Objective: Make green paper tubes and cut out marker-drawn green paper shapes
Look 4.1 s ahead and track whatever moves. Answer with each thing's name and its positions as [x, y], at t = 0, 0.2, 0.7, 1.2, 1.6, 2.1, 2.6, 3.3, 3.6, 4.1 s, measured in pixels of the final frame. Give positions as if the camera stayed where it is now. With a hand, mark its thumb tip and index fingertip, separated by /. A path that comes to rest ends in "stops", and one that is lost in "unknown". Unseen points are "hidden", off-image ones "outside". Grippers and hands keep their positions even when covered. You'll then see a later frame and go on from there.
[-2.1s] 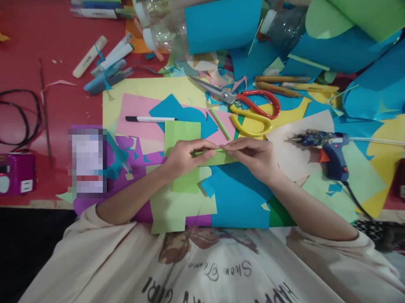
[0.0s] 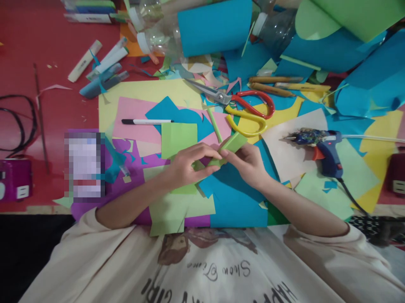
green paper rolled into a tube: [227, 150] [225, 154] [221, 156] [223, 155] [222, 155] [220, 157] [220, 158] [223, 154] [218, 157] [214, 154]
left hand: [220, 169]/[220, 163] [220, 183]/[222, 144] [221, 185]/[221, 127] [221, 179]/[227, 138] [221, 181]/[229, 138] [221, 187]/[226, 136] [221, 187]/[223, 139] [220, 186]/[222, 131] [220, 156]/[214, 157] [217, 153]/[210, 153]
right hand: [219, 150]/[221, 157] [221, 152]/[221, 158] [216, 153]/[219, 164] [212, 157]/[222, 164] [212, 158]/[223, 164] [217, 156]/[214, 168] [215, 160]/[225, 173] [220, 153]/[231, 168] [214, 158]/[221, 169] [256, 159]/[254, 156]

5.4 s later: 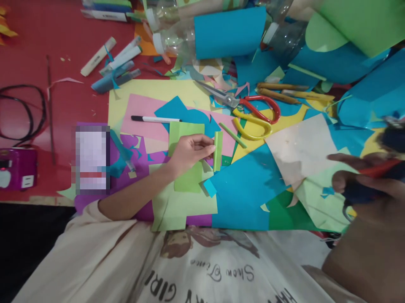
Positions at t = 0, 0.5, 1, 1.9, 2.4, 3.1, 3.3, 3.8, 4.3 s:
green paper rolled into a tube: [218, 151] [216, 149] [216, 145] [216, 147] [214, 145] [211, 140] [210, 137] [206, 134] [204, 131]
blue hot glue gun: [389, 164] [291, 134] [272, 138] [270, 141] [266, 145] [260, 148] [258, 149] [254, 153] [253, 154]
left hand: [222, 150]/[212, 149] [218, 145]/[211, 147] [220, 147]/[210, 146] [218, 146]/[210, 147] [219, 145]/[209, 145] [214, 139]/[205, 140] [209, 138]/[204, 138] [206, 132]/[200, 134] [204, 130]/[198, 131]
right hand: [341, 166]/[362, 171] [277, 149]/[267, 151] [257, 149]/[253, 157] [253, 149]/[252, 162] [247, 153]/[252, 165] [244, 157]/[253, 169] [242, 159]/[252, 171] [239, 164]/[253, 174] [238, 165]/[253, 172]

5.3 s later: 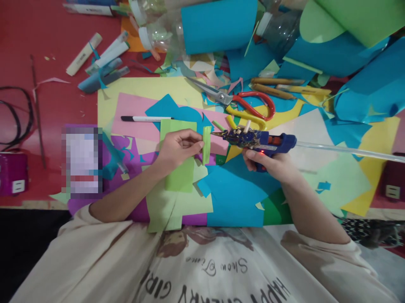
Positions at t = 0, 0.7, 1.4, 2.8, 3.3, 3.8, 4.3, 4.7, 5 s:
blue hot glue gun: [261, 144] [339, 139] [322, 143] stops
left hand: [209, 145]/[201, 145] [205, 143]/[198, 143] [208, 145]/[200, 145] [208, 148]/[202, 149] [210, 151]/[207, 149] [210, 150]/[206, 152] [214, 156]/[216, 149] stops
right hand: [241, 152]/[251, 166] [335, 143]/[341, 149] [204, 165]/[211, 160] [218, 151]/[216, 151] [217, 153]/[215, 155] [217, 153]/[213, 154] [217, 153]/[215, 154] [216, 152]/[215, 155] [215, 151]/[215, 151]

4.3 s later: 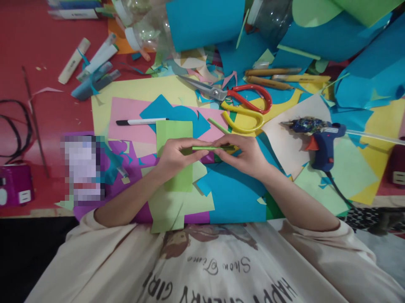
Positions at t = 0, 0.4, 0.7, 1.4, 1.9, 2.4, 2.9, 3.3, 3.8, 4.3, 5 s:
green paper rolled into a tube: [207, 148] [206, 150] [207, 148] [208, 147] [207, 146] [207, 146] [207, 145] [203, 148] [205, 140] [221, 124] [211, 133]
left hand: [211, 155]/[213, 147] [213, 155]/[214, 149] [210, 154]/[212, 148] [209, 153]/[213, 145] [208, 150]/[209, 145] [208, 149]/[207, 143] [208, 149]/[207, 145] [208, 154]/[214, 144] [204, 144]/[201, 140] [171, 114]/[174, 113] [185, 137]/[178, 127]
right hand: [214, 151]/[212, 152] [213, 151]/[212, 154] [212, 150]/[212, 150] [214, 151]/[213, 142] [216, 152]/[208, 146] [217, 150]/[207, 147] [216, 150]/[213, 146] [218, 147]/[215, 148] [222, 139]/[224, 142] [235, 124]/[233, 126] [220, 136]/[219, 139]

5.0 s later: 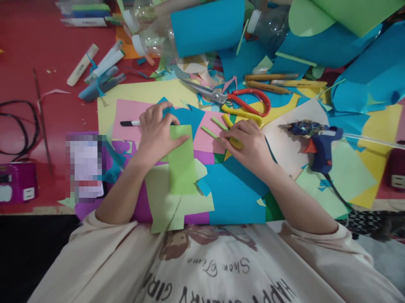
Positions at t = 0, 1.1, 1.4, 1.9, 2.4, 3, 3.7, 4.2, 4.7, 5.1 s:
blue hot glue gun: [318, 136] [318, 136] [318, 136] [318, 136] [318, 136] [318, 136] [319, 137] [346, 130] [325, 147] [335, 140]
blue paper with a rounded end: [184, 116] [147, 98] [205, 127] [208, 134] [238, 171] [227, 168] stops
green paper rectangle: [182, 160] [182, 160] [182, 160] [182, 160] [174, 167] [160, 166] stops
off-white paper sheet: [293, 143] [293, 143] [293, 143] [293, 143] [293, 143] [293, 143] [293, 143] [304, 134] [285, 141] [285, 141]
left hand: [186, 138]/[180, 129] [151, 104]/[137, 102] [202, 144]/[195, 138] [213, 157]/[207, 151] [180, 187]/[183, 166] [208, 186]/[218, 176] [219, 187]/[227, 173] [217, 186]/[226, 174] stops
right hand: [220, 138]/[220, 141] [213, 155]/[207, 157] [219, 139]/[222, 146] [226, 136]/[231, 132] [241, 163]/[241, 162] [220, 152]/[219, 152] [303, 158]/[317, 153] [323, 151]/[348, 148] [311, 155]/[318, 153] [324, 152]/[313, 139]

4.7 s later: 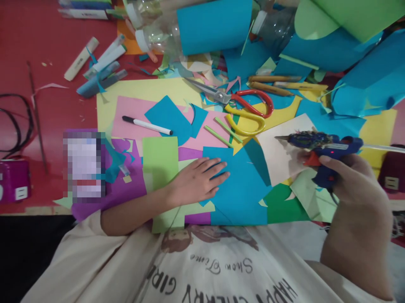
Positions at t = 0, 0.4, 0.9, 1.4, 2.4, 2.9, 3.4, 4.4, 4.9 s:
blue hot glue gun: [326, 149] [336, 142] [342, 157] [251, 156] [242, 157] [251, 158] [260, 160] [278, 162] [282, 162]
right hand: [312, 156]/[318, 154] [325, 153]/[313, 141] [319, 164]/[320, 167] [236, 162]/[242, 173] [230, 164]/[245, 176] [238, 165]/[255, 178] [247, 167]/[264, 183] [260, 168]/[278, 188] [265, 168]/[274, 180]

